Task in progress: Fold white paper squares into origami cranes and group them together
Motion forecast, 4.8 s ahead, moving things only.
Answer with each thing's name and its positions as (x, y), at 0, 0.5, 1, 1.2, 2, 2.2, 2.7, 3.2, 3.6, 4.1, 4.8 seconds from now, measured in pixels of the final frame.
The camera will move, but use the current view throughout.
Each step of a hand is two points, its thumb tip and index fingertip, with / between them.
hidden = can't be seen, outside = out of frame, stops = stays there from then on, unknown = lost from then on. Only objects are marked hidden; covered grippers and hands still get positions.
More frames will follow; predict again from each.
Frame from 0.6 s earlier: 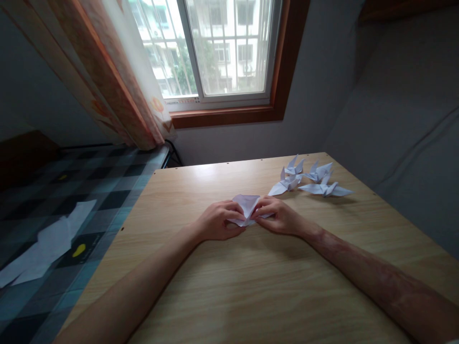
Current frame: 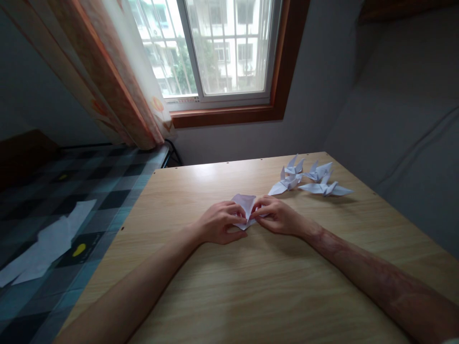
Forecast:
left hand: (246, 236)/(246, 228) (250, 235)/(250, 228) (251, 236)/(251, 223) (251, 238)/(253, 221) (248, 219)/(244, 225) (245, 217)/(246, 216) (244, 218)/(249, 220) (241, 218)/(247, 219) (237, 209)/(243, 207) (236, 208)/(244, 204) (237, 209)/(246, 205)
right hand: (257, 219)/(248, 221) (257, 218)/(250, 221) (257, 219)/(252, 222) (260, 217)/(256, 218) (256, 212)/(255, 188) (256, 210)/(255, 194) (260, 207)/(256, 195) (256, 211)/(254, 204) (256, 214)/(251, 200) (261, 213)/(249, 201) (257, 215)/(249, 206)

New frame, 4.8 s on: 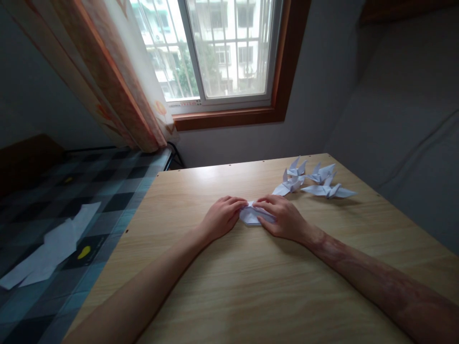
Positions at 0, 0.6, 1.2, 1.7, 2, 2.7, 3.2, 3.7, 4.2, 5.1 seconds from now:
partly folded white origami paper: (252, 214) (252, 214) (253, 214) (253, 216) (253, 216) (250, 217) (250, 211) (250, 212) (247, 211) (246, 207)
left hand: (240, 210)/(249, 206) (238, 210)/(247, 205) (251, 226)/(254, 218) (250, 224)/(257, 214) (251, 229)/(258, 217) (248, 236)/(254, 220) (248, 217)/(243, 220) (246, 217)/(237, 220) (235, 216)/(226, 218) (256, 243)/(259, 208)
right hand: (260, 217)/(252, 208) (266, 212)/(256, 210) (264, 213)/(265, 213) (263, 206)/(260, 207) (264, 204)/(259, 203) (266, 213)/(249, 202) (260, 210)/(261, 213) (259, 211)/(263, 212) (262, 208)/(260, 209) (261, 208)/(261, 210)

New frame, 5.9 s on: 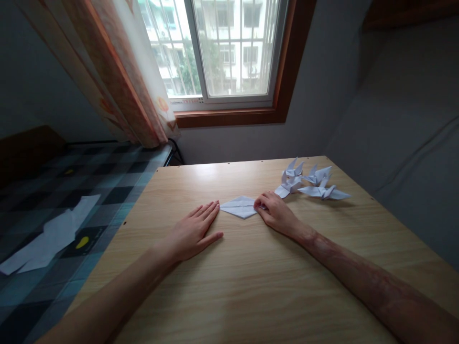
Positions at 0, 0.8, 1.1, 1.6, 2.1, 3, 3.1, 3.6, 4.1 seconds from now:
left hand: (221, 235)/(223, 206) (238, 214)/(243, 208) (232, 209)/(237, 209) (236, 218)/(242, 216) (234, 224)/(240, 224) (238, 225)/(244, 222) (240, 224)/(242, 220) (237, 220)/(245, 209) (237, 218)/(241, 216)
right hand: (257, 207)/(256, 209) (257, 212)/(253, 213) (253, 217)/(245, 214) (255, 220)/(245, 216) (250, 217)/(248, 220) (252, 213)/(248, 215) (251, 214)/(249, 216) (256, 218)/(245, 217) (247, 219)/(243, 216)

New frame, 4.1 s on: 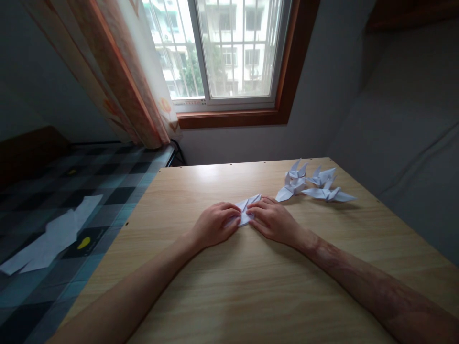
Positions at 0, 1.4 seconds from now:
right hand: (250, 221)/(246, 218) (254, 213)/(245, 213)

